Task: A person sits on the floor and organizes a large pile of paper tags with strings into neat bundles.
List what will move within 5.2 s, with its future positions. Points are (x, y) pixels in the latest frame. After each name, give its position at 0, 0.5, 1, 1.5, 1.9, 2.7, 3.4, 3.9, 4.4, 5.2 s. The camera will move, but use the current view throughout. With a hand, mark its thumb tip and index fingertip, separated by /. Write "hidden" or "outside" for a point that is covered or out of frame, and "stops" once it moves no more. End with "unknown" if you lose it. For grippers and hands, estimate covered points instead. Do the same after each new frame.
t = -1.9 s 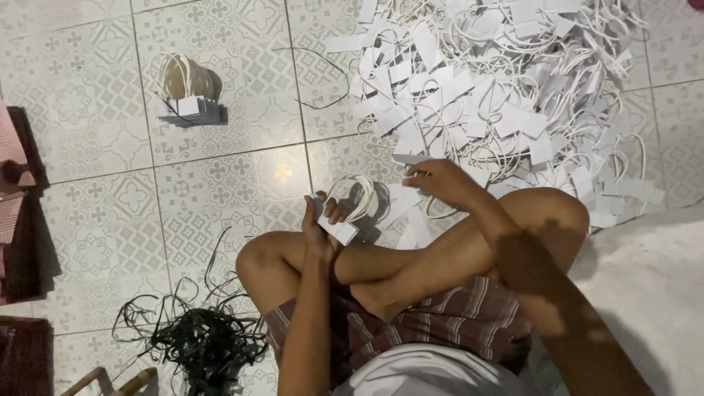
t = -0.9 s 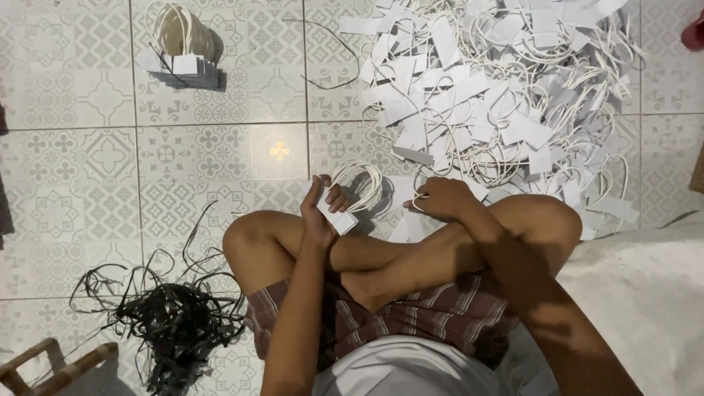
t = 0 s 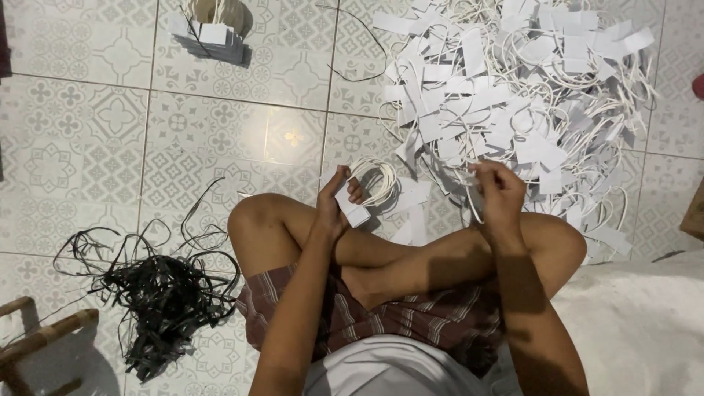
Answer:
bundle of white paper tags with string loops: (363, 195) (366, 195) (363, 195) (374, 197) (376, 206) (409, 190) (371, 201) (374, 208) (377, 221) (383, 241)
white paper tag with string loop: (444, 174) (450, 151) (406, 188) (375, 200) hidden hidden hidden hidden hidden hidden
left hand: (338, 164)/(345, 174) (345, 164)/(351, 175) (339, 162)/(359, 175) (355, 171)/(370, 173) (366, 179)/(374, 182) (392, 182)/(368, 158) (373, 147)/(352, 128) (389, 152)/(336, 109) (402, 167)/(346, 103) (401, 201)/(383, 192)
right hand: (480, 167)/(472, 168) (513, 153)/(501, 160) (466, 168)/(455, 174) (417, 178)/(411, 181) (402, 187)/(406, 177) (433, 175)/(425, 188) (365, 238)/(386, 201) (364, 288)/(373, 299) (356, 324)/(371, 319) (373, 286)/(386, 311)

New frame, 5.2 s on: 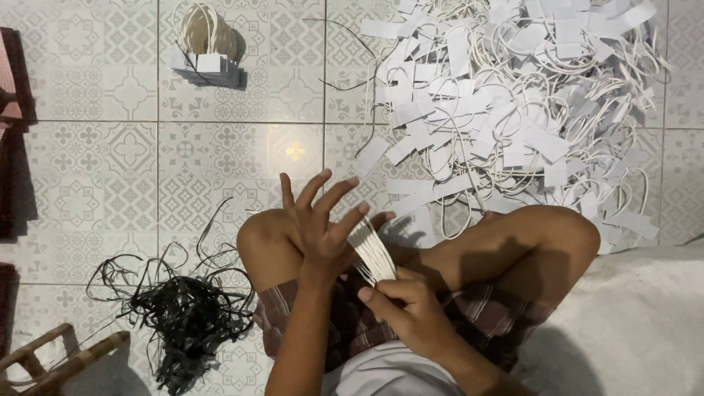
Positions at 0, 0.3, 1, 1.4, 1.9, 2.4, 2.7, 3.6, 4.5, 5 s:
bundle of white paper tags with string loops: (372, 252) (374, 255) (388, 223) (407, 213) (392, 224) (365, 201) (324, 189) (346, 191) (354, 195) (353, 193)
white paper tag with string loop: (454, 190) (454, 190) (454, 190) (454, 190) (454, 190) (454, 190) (454, 190) (451, 203) (421, 199) (433, 207)
left hand: (388, 210)/(366, 204) (379, 194)/(361, 188) (403, 193)/(376, 155) (386, 192)/(363, 160) (380, 227)/(387, 219) (364, 186)/(359, 180) (284, 177)/(289, 165) (330, 171)/(328, 160) (348, 173)/(345, 161) (341, 170)/(342, 161)
right hand: (365, 297)/(380, 321) (358, 316)/(381, 332) (386, 248)/(401, 282) (442, 204)/(449, 238) (451, 206)/(451, 240) (435, 188)/(435, 186) (492, 158)/(493, 159) (426, 211)/(435, 208) (418, 229)/(426, 186) (440, 208)/(442, 207)

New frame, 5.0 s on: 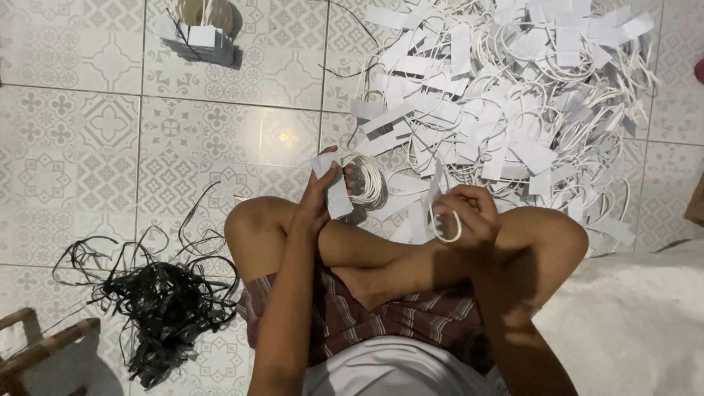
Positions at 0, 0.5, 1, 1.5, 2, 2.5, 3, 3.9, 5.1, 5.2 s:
bundle of white paper tags with string loops: (345, 184) (358, 200) (360, 199) (370, 212) (381, 200) (359, 213) (361, 216) (361, 211) (356, 192) (350, 190)
white paper tag with string loop: (440, 202) (366, 201) (362, 200) hidden hidden hidden hidden hidden hidden hidden
left hand: (334, 160)/(335, 150) (361, 181)/(363, 164) (365, 192)/(360, 167) (367, 217)/(365, 185) (394, 203)/(382, 166) (364, 173)/(352, 152) (365, 171)/(356, 158) (368, 177)/(360, 165) (328, 175)/(348, 180) (318, 166)/(340, 179)
right hand: (435, 204)/(437, 203) (397, 197)/(391, 194) (397, 201)/(388, 182) (389, 206)/(390, 193) (376, 213)/(380, 193) (361, 240)/(353, 228) (354, 244)/(349, 251) (346, 236)/(350, 261) (417, 179)/(405, 200) (402, 181)/(390, 201)

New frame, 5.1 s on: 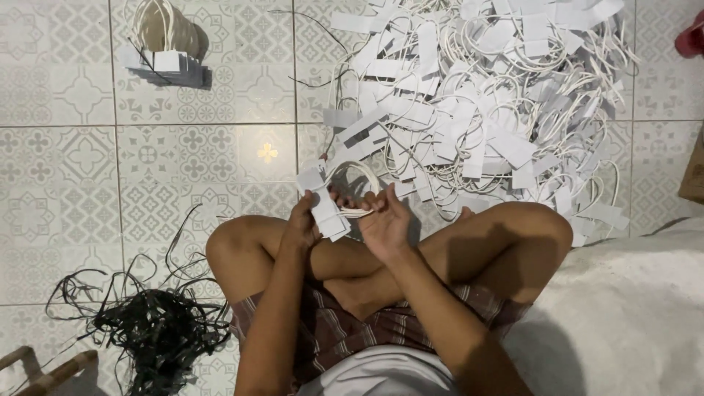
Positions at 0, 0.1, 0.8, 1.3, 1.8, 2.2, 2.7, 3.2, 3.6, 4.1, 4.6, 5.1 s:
bundle of white paper tags with string loops: (336, 200) (329, 199) (329, 198) (333, 196) (347, 207) (346, 206) (315, 190) (322, 191) (337, 202) (341, 200) (303, 189) (306, 189)
white paper tag with string loop: hidden hidden hidden (420, 170) (347, 204) hidden hidden hidden hidden hidden hidden hidden
white paper tag with string loop: hidden hidden hidden hidden (404, 173) (404, 173) (405, 178) (392, 174) (379, 200) (344, 207) hidden hidden
left hand: (307, 185)/(329, 188) (295, 178)/(319, 189) (300, 190)/(319, 163) (313, 184)/(324, 176) (335, 198)/(348, 179) (330, 190)/(334, 200) (301, 180)/(302, 183) (308, 180)/(307, 180) (336, 178)/(335, 170) (340, 190)/(339, 177) (280, 180)/(290, 181) (279, 180)/(296, 179)
right hand: (395, 182)/(384, 205) (380, 186)/(370, 207) (394, 194)/(387, 182) (476, 164)/(474, 157) (394, 191)/(390, 188) (371, 201)/(380, 194) (414, 195)/(412, 185) (403, 198)/(394, 192) (432, 174)/(428, 166) (385, 189)/(383, 184) (394, 236)/(390, 224) (395, 210)/(387, 208)

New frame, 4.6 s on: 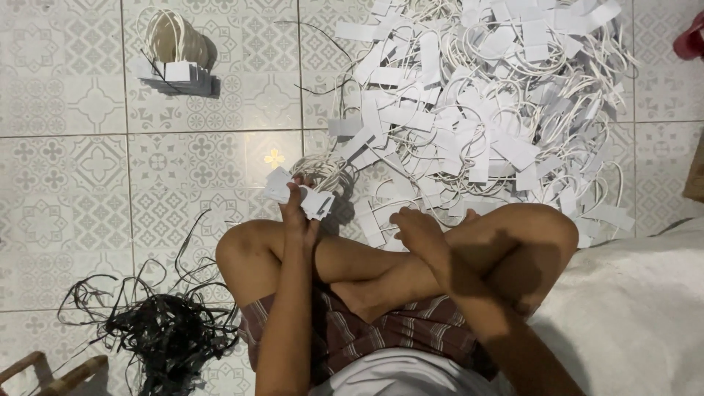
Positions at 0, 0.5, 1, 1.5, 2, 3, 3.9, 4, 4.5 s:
bundle of white paper tags with string loops: (309, 189) (312, 189) (346, 201) (352, 205) (360, 200) (350, 212) (349, 215) (347, 213) (358, 219)
white paper tag with string loop: (377, 224) (373, 214) (355, 212) hidden hidden hidden hidden hidden hidden
left hand: (287, 180)/(296, 181) (286, 180)/(302, 180) (358, 195)/(345, 178) (340, 204)/(341, 201) (365, 215)/(339, 162) (358, 182)/(333, 164) (358, 180)/(327, 159) (357, 181)/(327, 159) (361, 191)/(339, 163)
right hand: (399, 235)/(394, 224) (399, 209)/(391, 207) (378, 211)/(370, 210) (382, 195)/(373, 197) (351, 232)/(360, 222) (344, 225)/(357, 246) (340, 242)/(341, 263) (345, 233)/(345, 260) (360, 224)/(359, 227)

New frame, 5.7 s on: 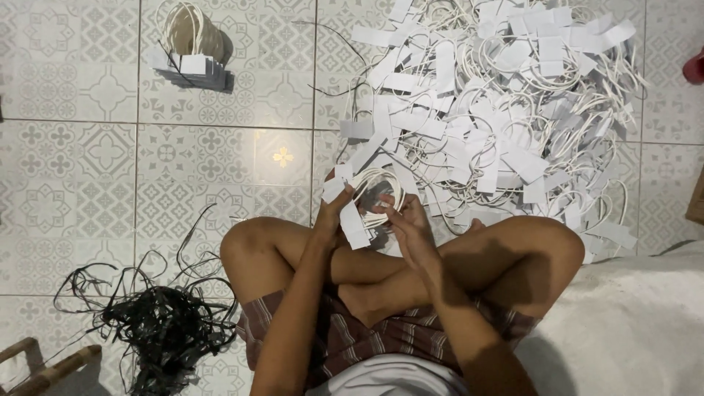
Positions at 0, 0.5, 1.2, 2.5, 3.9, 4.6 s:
bundle of white paper tags with string loops: (361, 205) (377, 224) (371, 220) (367, 214) (355, 219) (350, 220)
left hand: (350, 183)/(347, 178) (355, 216)/(369, 194) (373, 196)/(359, 179) (382, 209)/(368, 176) (326, 204)/(343, 166) (317, 189)/(339, 209)
right hand: (390, 208)/(403, 206) (390, 202)/(386, 200) (383, 205)/(380, 205) (355, 238)/(369, 176) (389, 201)/(378, 184) (462, 180)/(474, 165)

